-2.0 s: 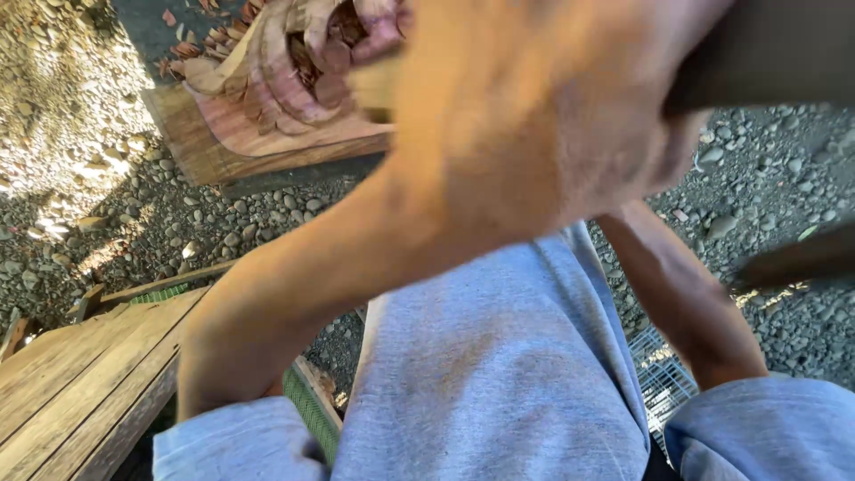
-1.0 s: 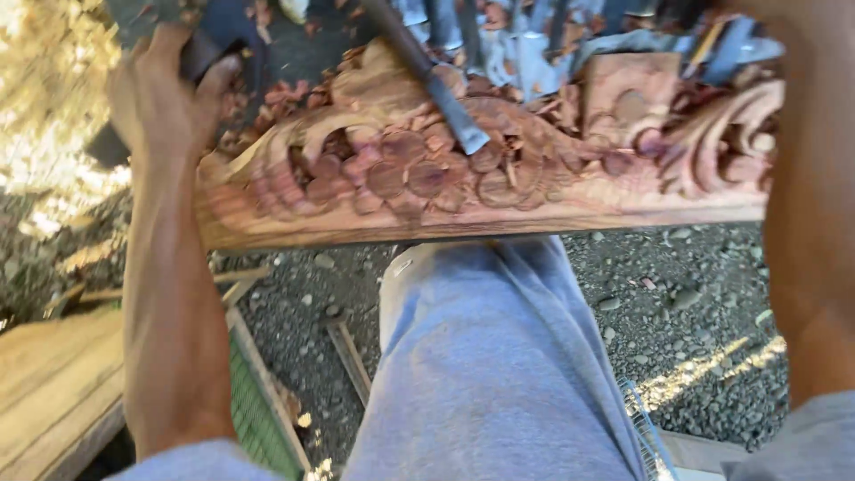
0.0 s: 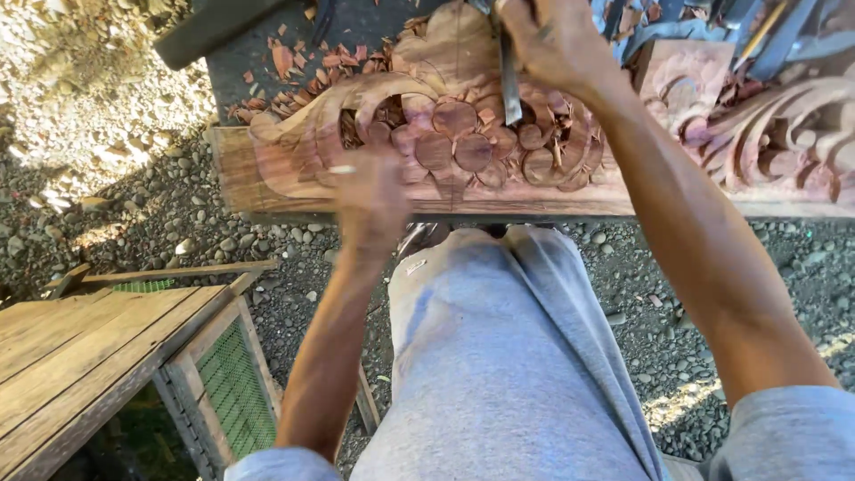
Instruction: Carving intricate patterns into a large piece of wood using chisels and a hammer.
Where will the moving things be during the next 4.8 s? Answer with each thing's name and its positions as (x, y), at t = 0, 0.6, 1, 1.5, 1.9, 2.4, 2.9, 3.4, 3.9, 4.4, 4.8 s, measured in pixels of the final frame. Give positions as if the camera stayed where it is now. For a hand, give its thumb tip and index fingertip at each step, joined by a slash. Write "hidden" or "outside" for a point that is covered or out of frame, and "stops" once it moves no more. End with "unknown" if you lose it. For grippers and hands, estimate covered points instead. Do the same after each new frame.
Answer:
claw hammer with dark handle: (234, 19) (234, 19) (234, 19) outside (253, 36) (342, 209) (545, 229) (534, 199) (338, 234) (314, 242) (340, 245)
wide flat chisel with dark handle: (505, 56) (588, 98) (615, 45) (607, 88) stops
carving gouge with brown handle: hidden hidden outside outside (715, 7) (562, 133) (604, 83) (644, 37) outside outside outside
left hand: (391, 178)/(396, 169) (315, 157)/(299, 130) (304, 40)/(284, 12) outside (273, 25)/(258, 15) (354, 252)/(325, 191) (486, 274)/(494, 256) (528, 219)/(587, 176) (351, 278)/(323, 205) (353, 262)/(320, 227) (378, 262)/(346, 234)
right hand: (507, 24)/(517, 15) (578, 105)/(602, 79) (597, 65)/(637, 33) outside (644, 61)/(646, 37) (521, 165)/(531, 137) (501, 157)/(514, 129) (483, 152)/(497, 126) outside outside outside

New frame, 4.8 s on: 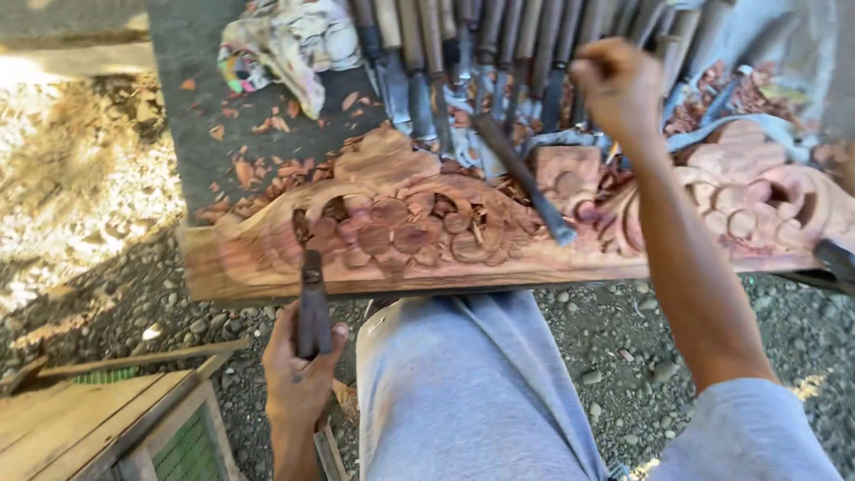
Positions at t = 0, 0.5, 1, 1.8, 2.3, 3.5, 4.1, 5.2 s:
claw hammer with dark handle: (313, 314) (310, 321) (248, 341) (285, 336) (350, 266) (353, 264) (422, 260) (214, 138)
wide flat chisel with dark handle: (524, 179) (524, 179) (524, 179) (524, 179) (524, 179) (524, 179) hidden (538, 158)
narrow chisel with tan handle: (436, 69) hidden hidden hidden (449, 256) (449, 207) hidden (453, 123)
left hand: (344, 327)/(316, 304) (338, 329)/(313, 309) (298, 358)/(278, 331) (312, 336)/(286, 300) (348, 278)/(327, 245) (347, 273)/(335, 246) (393, 283)/(397, 235) (341, 191)/(343, 182)
right hand: (582, 68)/(586, 61) (415, 158)/(423, 130) (424, 196)/(429, 183) (419, 237)/(422, 229) (413, 259)/(416, 250) (427, 242)/(426, 229) (433, 254)/(427, 240) (519, 151)/(546, 125)

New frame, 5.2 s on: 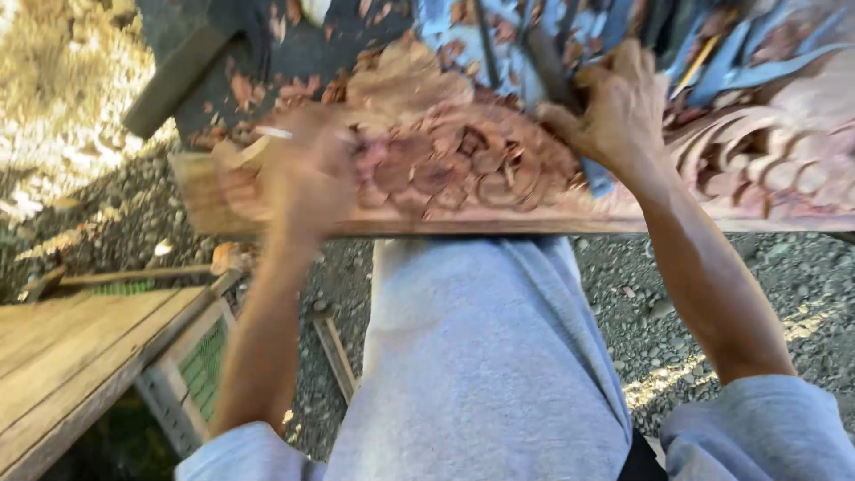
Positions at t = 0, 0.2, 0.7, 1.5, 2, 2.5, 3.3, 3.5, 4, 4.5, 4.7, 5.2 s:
wide flat chisel with dark handle: (572, 114) (566, 120) (427, 286) (427, 255) (429, 249) (423, 252) (386, 265) (448, 349) (421, 277) (426, 272) (420, 272) (397, 265)
left hand: (338, 147)/(341, 136) (433, 235)/(433, 210) (380, 289)/(384, 271) (440, 318)/(431, 295) (436, 308)/(434, 291) (428, 307)/(428, 291) (397, 302)/(403, 277) (442, 431)/(455, 351) (432, 371)/(426, 295) (439, 338)/(447, 307) (435, 348)/(443, 311) (394, 344)/(415, 310)
right hand: (551, 103)/(587, 72) (584, 97)/(603, 93) (472, 268)/(481, 266) (426, 301)/(443, 276) (423, 284)/(441, 272) (421, 293)/(437, 271) (415, 262)/(423, 260) (450, 355)/(464, 328) (422, 286)/(443, 282) (422, 282)/(441, 280) (419, 287)/(440, 278) (404, 271)/(422, 267)

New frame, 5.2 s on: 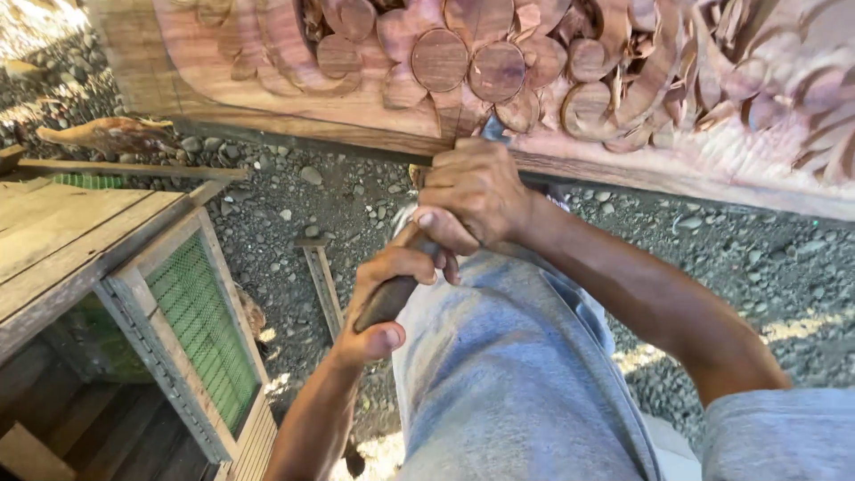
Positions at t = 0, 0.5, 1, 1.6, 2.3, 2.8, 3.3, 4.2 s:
wide flat chisel with dark handle: (430, 234) (476, 278) (482, 268) (467, 257) (512, 266) (481, 288) (461, 263) (448, 278)
left hand: (400, 340)/(435, 288) (487, 390)/(501, 318) (490, 369)/(501, 308) (468, 362)/(488, 301) (547, 372)/(534, 308) (492, 407)/(508, 330) (461, 369)/(480, 312) (444, 383)/(466, 322)
right hand: (425, 224)/(449, 219) (468, 260)/(490, 252) (465, 257)/(491, 246) (458, 239)/(481, 235) (489, 259)/(514, 244) (472, 268)/(500, 261) (451, 259)/(476, 246) (438, 258)/(470, 250)

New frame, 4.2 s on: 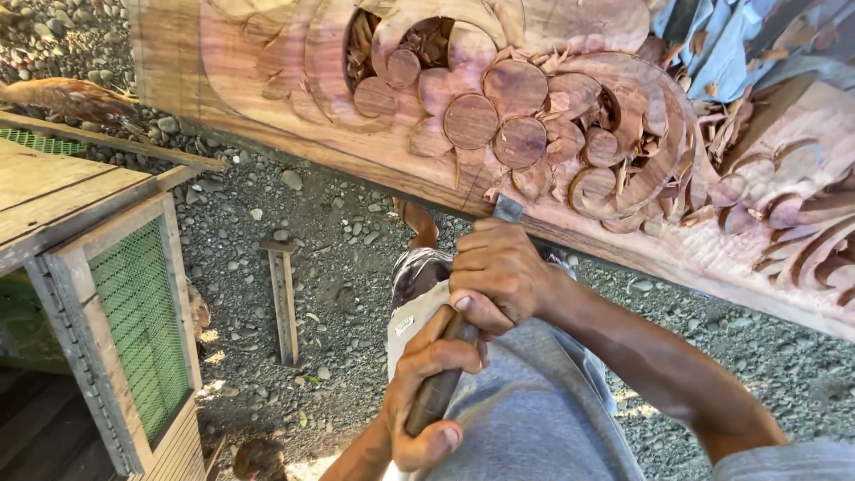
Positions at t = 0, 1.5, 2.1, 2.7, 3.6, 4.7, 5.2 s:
wide flat chisel with dark handle: (462, 321) (411, 350) (454, 325) (451, 317) (447, 320) (431, 303) (444, 313)
left hand: (453, 431)/(478, 369) (398, 442)/(416, 405) (447, 440)/(473, 378) (444, 369)/(471, 322) (445, 363)/(454, 368) unknown
right hand: (454, 299)/(482, 292) (507, 443)/(459, 362) (464, 358)/(471, 298) (455, 358)/(470, 292) (453, 355)/(471, 294) (439, 358)/(438, 289) (447, 343)/(452, 305)

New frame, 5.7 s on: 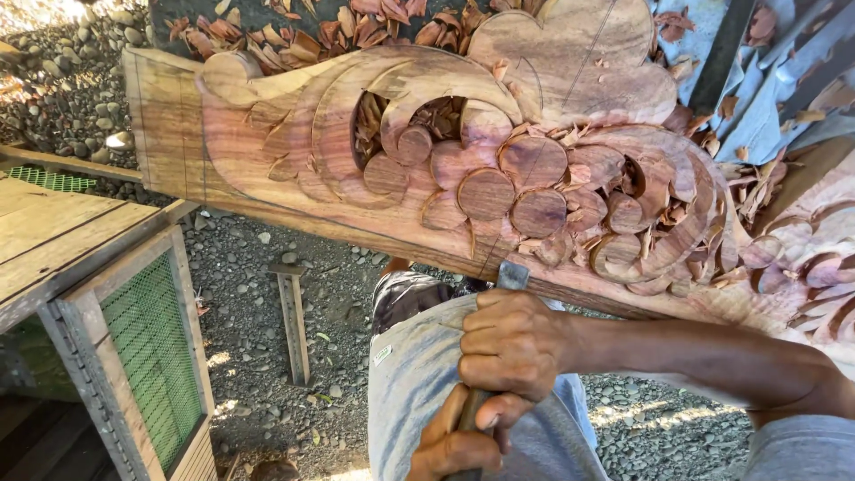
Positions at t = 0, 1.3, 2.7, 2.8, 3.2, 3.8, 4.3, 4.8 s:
wide flat chisel with dark handle: (481, 387) (484, 400) (455, 341) (453, 336) (565, 464) (507, 389) (494, 371) (556, 432)
left hand: (505, 467)/(490, 464) outside/(493, 469) outside/(463, 403) (464, 470)/(460, 398) outside (491, 444)/(484, 391) (468, 415)/(470, 381) outside/(523, 441)
right hand: (481, 426)/(499, 368) (465, 420)/(491, 391) (466, 314)/(473, 315) (464, 309)/(475, 315) (545, 465)/(538, 424) (490, 377)/(517, 369) (475, 370)/(501, 356) (533, 427)/(544, 416)

